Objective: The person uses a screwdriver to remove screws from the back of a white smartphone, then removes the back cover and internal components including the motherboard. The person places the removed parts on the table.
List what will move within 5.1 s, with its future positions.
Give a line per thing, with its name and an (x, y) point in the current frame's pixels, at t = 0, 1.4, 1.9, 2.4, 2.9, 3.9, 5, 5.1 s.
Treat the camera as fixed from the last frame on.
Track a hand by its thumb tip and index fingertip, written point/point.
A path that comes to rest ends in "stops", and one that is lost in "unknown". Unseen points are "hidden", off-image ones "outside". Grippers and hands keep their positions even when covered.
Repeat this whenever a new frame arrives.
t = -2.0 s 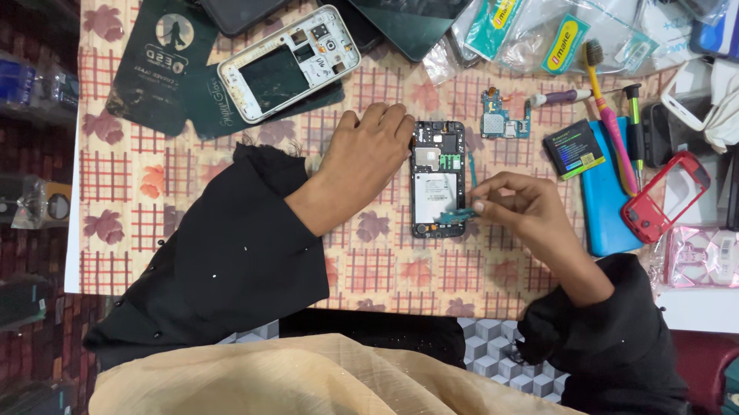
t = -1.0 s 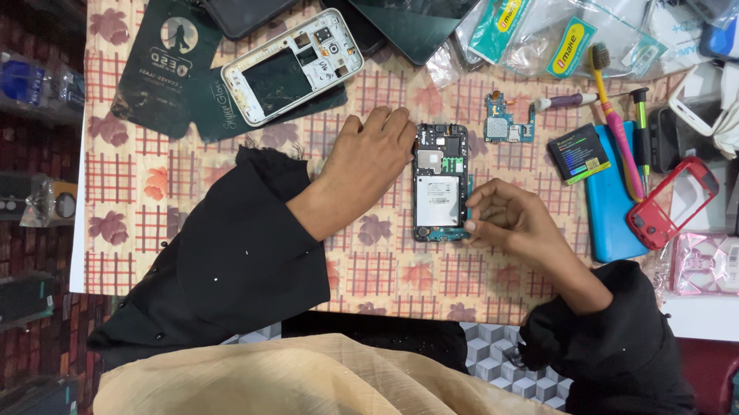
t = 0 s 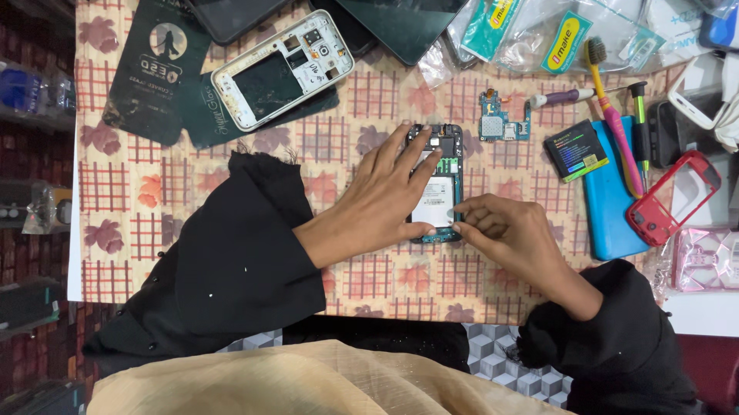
L-shaped blue circuit board: (446, 234) (446, 231) (448, 232) (448, 230) (448, 229) (449, 251) stops
blue motherboard with metal shield: (502, 122) (502, 122) (502, 122) (502, 122) (502, 122) (502, 122) (445, 168) (443, 167)
opened black phone chassis: (438, 183) (438, 183) (438, 183) (438, 183) (438, 183) (435, 192) (443, 200) (442, 199)
left hand: (428, 235)/(435, 151) (427, 236)/(435, 154) (424, 234)/(437, 156) (424, 235)/(435, 157) (423, 238)/(435, 157) (422, 202)/(428, 139) (415, 163)/(433, 125) (415, 161)/(432, 123)
right hand: (461, 228)/(462, 210) (452, 251)/(453, 239) (455, 252)/(452, 243) (454, 254)/(453, 244) (452, 254)/(451, 244) (502, 180)/(502, 161) (463, 194)/(464, 171) (461, 191)/(464, 170)

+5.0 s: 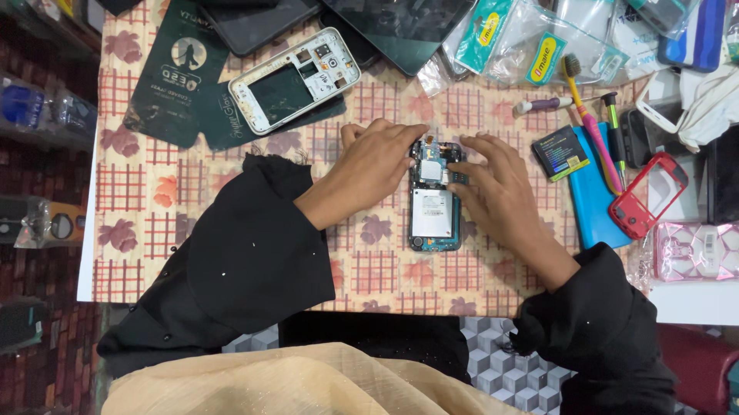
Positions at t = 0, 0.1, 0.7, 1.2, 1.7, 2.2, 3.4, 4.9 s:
left hand: (408, 161)/(424, 126) (409, 160)/(423, 124) (412, 162)/(423, 135) (414, 156)/(420, 137) (414, 159)/(422, 140) (398, 163)/(416, 138) (419, 157)/(414, 144) (414, 95)/(392, 36)

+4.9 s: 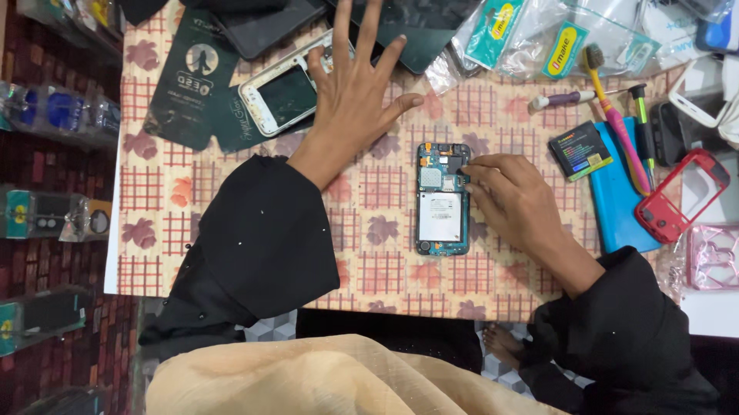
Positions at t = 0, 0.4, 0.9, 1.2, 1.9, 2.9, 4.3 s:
left hand: (423, 97)/(400, 37) (420, 93)/(395, 35) (422, 100)/(400, 41) (420, 99)/(402, 41) (380, 96)/(378, 54) (387, 115)/(386, 100) (491, 228)/(515, 218)
right hand: (470, 190)/(467, 172) (469, 189)/(467, 171) (469, 190)/(466, 172) (468, 189)/(465, 172) (469, 191)/(466, 174) (548, 176)/(580, 128) (476, 204)/(474, 176)

